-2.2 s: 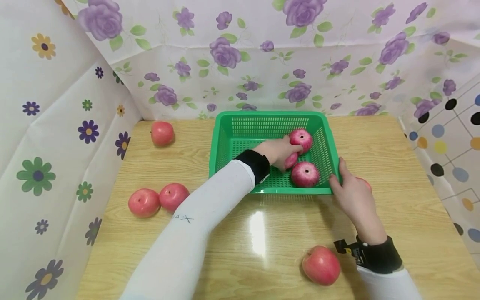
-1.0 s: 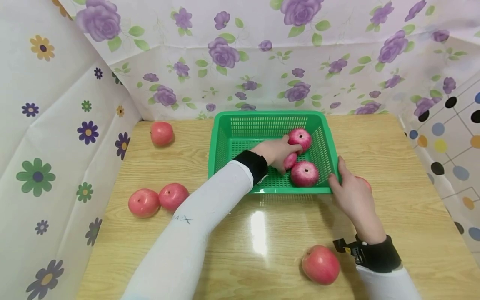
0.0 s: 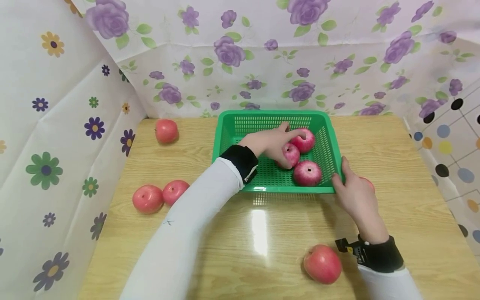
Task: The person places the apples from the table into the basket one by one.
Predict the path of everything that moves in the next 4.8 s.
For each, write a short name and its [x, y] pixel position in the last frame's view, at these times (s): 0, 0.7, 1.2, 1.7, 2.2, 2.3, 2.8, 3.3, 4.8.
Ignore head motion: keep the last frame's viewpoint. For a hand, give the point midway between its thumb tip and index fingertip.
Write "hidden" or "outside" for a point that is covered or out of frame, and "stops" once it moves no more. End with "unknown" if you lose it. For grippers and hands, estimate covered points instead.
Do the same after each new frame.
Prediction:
left hand: [294, 150] [264, 118] [220, 129] [213, 145] [213, 155] stops
right hand: [335, 162] [334, 162] [334, 162] [334, 162] [334, 162] [334, 162] [334, 162] [334, 162] [369, 167]

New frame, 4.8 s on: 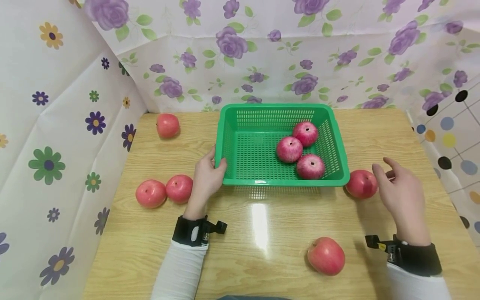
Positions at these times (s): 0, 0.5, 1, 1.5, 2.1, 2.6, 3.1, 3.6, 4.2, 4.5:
red apple: [361, 184] [361, 184] [358, 181] [356, 181] [354, 181] [354, 181] [354, 181] [357, 177] [366, 165] [370, 148]
right hand: [373, 160] [349, 173] [345, 175] [343, 175] [342, 180] [343, 180] [343, 180] [345, 176] [355, 162] [360, 144]

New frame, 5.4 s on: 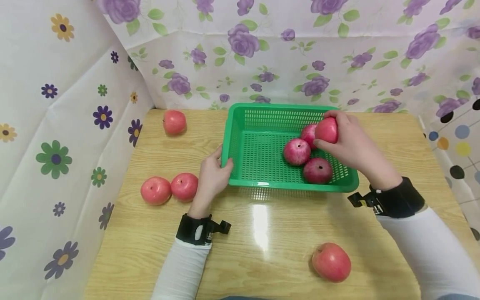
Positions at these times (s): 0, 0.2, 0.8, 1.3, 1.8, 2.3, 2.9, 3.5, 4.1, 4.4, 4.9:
red apple: [328, 131] [317, 128] [286, 128] [280, 132] stops
right hand: [315, 129] [304, 128] [274, 129] [269, 135] [267, 140] [268, 139] [267, 135] [277, 131] [287, 135] [293, 139] [303, 163]

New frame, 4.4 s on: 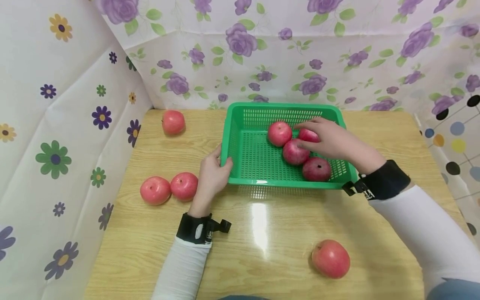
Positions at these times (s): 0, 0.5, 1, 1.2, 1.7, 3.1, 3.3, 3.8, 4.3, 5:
red apple with yellowish top: [331, 258] [331, 258] [331, 258] [331, 258] [331, 258] [332, 258] [332, 255] [330, 240] [328, 233] [318, 216]
right hand: [291, 138] [301, 161] [308, 198] [308, 207] [308, 233] [317, 255] [317, 252] [314, 238] [310, 230] [299, 212]

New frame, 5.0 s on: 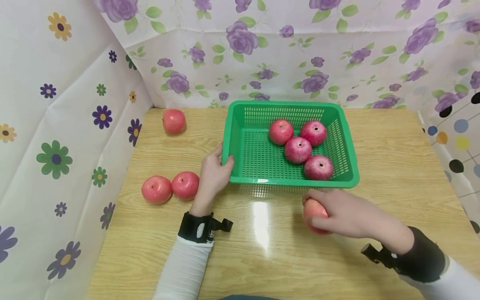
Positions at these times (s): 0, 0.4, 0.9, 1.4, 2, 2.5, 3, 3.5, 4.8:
red apple with yellowish top: [320, 215] [313, 201] [308, 179] [298, 161] [280, 163] [279, 166] stops
right hand: [301, 211] [297, 194] [294, 171] [284, 153] [265, 159] [264, 163] [263, 163] [262, 164] [340, 133]

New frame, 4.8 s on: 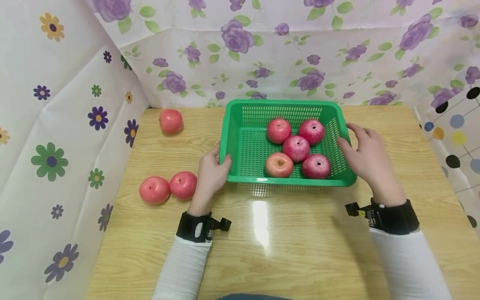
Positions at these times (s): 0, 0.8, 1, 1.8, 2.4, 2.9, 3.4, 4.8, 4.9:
pinkish red apple: [183, 185] [183, 185] [183, 185] [183, 185] [183, 185] [183, 185] [187, 185] [192, 169] [191, 164]
left hand: [226, 147] [225, 148] [224, 147] [196, 148] [198, 171] [199, 174] [199, 181] [199, 163] [199, 157]
right hand: [337, 131] [341, 142] stops

